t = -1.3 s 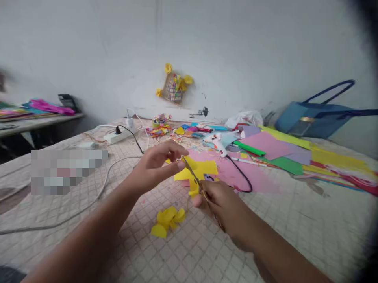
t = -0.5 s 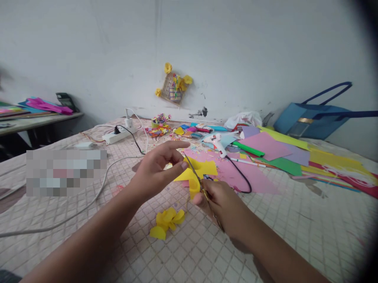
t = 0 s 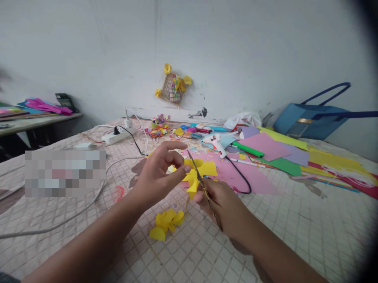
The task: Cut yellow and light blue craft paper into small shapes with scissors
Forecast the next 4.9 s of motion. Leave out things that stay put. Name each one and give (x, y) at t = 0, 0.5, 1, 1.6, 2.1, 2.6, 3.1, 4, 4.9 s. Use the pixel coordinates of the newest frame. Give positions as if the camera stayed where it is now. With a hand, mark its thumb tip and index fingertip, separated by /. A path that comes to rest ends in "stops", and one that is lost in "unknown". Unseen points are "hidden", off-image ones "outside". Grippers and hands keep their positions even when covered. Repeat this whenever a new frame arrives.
gold-handled scissors: (203, 185) (204, 185) (204, 183) (204, 181) (212, 172) (216, 169) (223, 168) (225, 164) (228, 162)
small trimmed yellow paper piece: (192, 171) (193, 171) (194, 171) (193, 170) (190, 161) (177, 153) (159, 153) hidden hidden
small yellow paper petal: hidden hidden hidden hidden (206, 209) (206, 209) (206, 209) (205, 210) (184, 209)
left hand: (190, 169)/(188, 149) (193, 170)/(191, 163) (194, 170)/(192, 164) (194, 171)/(191, 163) (190, 167)/(190, 158) (172, 154)/(178, 150) (165, 154)/(169, 151) (203, 209)/(208, 210) (191, 175)/(188, 164)
right hand: (189, 195)/(196, 200) (191, 193)/(201, 201) (189, 192)/(200, 200) (191, 190)/(199, 197) (198, 181)/(209, 190) (203, 176)/(211, 187) (209, 169)/(219, 184) (210, 169)/(224, 182) (216, 164)/(223, 178)

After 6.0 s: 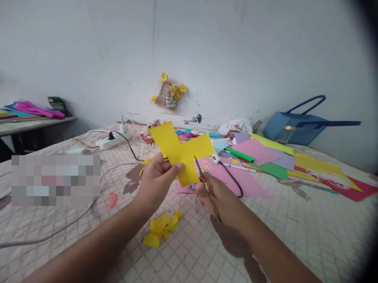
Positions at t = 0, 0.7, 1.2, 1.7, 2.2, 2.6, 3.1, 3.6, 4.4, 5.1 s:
gold-handled scissors: (205, 184) (206, 185) (207, 188) (207, 189) (206, 186) (205, 183) (203, 183) (203, 183) (219, 169) (228, 164)
large notched yellow paper sheet: (183, 153) (187, 161) (189, 163) (192, 169) (190, 170) (182, 164) (178, 164) (177, 164) (170, 185) (165, 200)
folded yellow paper rectangle: hidden hidden hidden hidden hidden hidden hidden (204, 156) (201, 161) (200, 163)
left hand: (184, 163)/(183, 153) (192, 172)/(190, 163) (191, 176)/(191, 172) (189, 178)/(191, 181) (188, 178)/(192, 178) (189, 177)/(189, 184) (186, 176)/(187, 174) (184, 174)/(186, 172) unknown
right hand: (194, 185)/(196, 189) (192, 188)/(198, 189) (193, 189)/(197, 184) (185, 203)/(188, 173) (189, 193)/(195, 189) (192, 187)/(204, 194) (195, 191)/(206, 196) (193, 191)/(209, 197) (208, 173)/(220, 186) (213, 166)/(221, 177)

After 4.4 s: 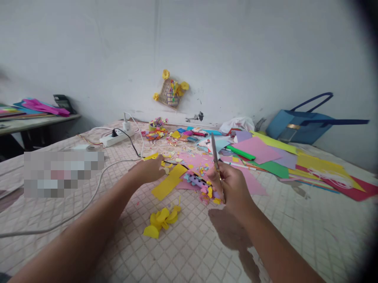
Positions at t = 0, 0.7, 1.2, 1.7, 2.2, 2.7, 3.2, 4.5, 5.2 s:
gold-handled scissors: (217, 166) (226, 162) (227, 162) (225, 160) (227, 159) (227, 159) (226, 161) (213, 169) (218, 168)
large notched yellow paper sheet: (169, 179) (164, 194) stops
folded yellow paper rectangle: (200, 158) (199, 161) (204, 171) (202, 174) (202, 172) (202, 172) (201, 172) (194, 177) (206, 165)
right hand: (206, 170)/(217, 182) (211, 163)/(219, 174) (217, 157)/(213, 169) (205, 168)/(209, 170) (204, 169)/(210, 169) (203, 170)/(210, 170) (203, 170)/(208, 170) (197, 174)/(203, 180) (199, 171)/(204, 178)

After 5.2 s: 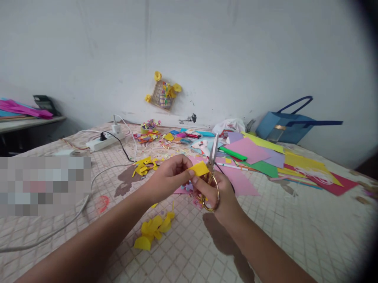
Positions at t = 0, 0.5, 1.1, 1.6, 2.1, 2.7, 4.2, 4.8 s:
gold-handled scissors: (211, 171) (223, 164) (200, 177) (198, 180) (197, 180) (196, 181) (196, 180) (198, 179)
folded yellow paper rectangle: (200, 169) (198, 169) (185, 144) (198, 158) (197, 157) (194, 157) stops
left hand: (195, 172)/(191, 172) (194, 174)/(187, 179) (181, 153)/(176, 162) (189, 166)/(183, 177) (188, 166)/(182, 178) (184, 163)/(180, 169) (186, 164)/(184, 169) (190, 167)/(186, 174)
right hand: (192, 176)/(197, 182) (203, 167)/(206, 175) (190, 180)/(197, 190) (189, 189)/(194, 193) (187, 188)/(193, 194) (186, 190)/(193, 196) (186, 188)/(195, 195) (188, 187)/(195, 194)

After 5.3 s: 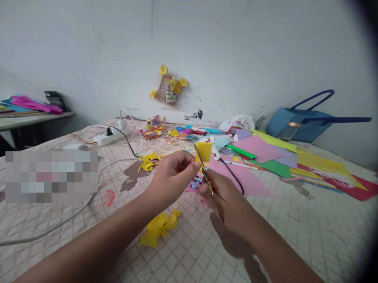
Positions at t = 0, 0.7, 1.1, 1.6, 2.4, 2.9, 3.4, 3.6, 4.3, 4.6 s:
gold-handled scissors: (207, 178) (207, 176) (202, 181) (202, 183) (203, 181) (202, 179) stops
folded yellow paper rectangle: (203, 153) (206, 154) (197, 160) (193, 159) (197, 158) (198, 157) stops
left hand: (198, 165)/(194, 172) (195, 161)/(196, 159) (188, 169)/(207, 148) (186, 162)/(198, 148) (188, 159)/(197, 146) (191, 160)/(196, 148) (194, 162)/(185, 131) (195, 162)/(184, 131) (193, 159)/(191, 165) (194, 163)/(191, 170)

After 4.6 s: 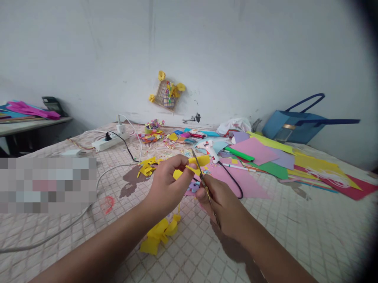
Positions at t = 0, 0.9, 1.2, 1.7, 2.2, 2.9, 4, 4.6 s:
gold-handled scissors: (203, 181) (204, 181) (203, 180) (219, 168) (216, 170) stops
folded yellow paper rectangle: (199, 161) (200, 164) (199, 162) (164, 160) hidden hidden hidden hidden
left hand: (193, 167)/(191, 174) (195, 168)/(191, 178) (195, 167)/(190, 177) (164, 162)/(162, 166) (176, 190)/(179, 187) (169, 202)/(176, 209) (163, 198)/(166, 184) (159, 189)/(165, 185)
right hand: (193, 189)/(202, 198) (192, 190)/(200, 198) (192, 188)/(200, 195) (210, 172)/(216, 186) (206, 174)/(214, 187) (201, 176)/(211, 183) (201, 176)/(209, 182) (199, 179)/(210, 181)

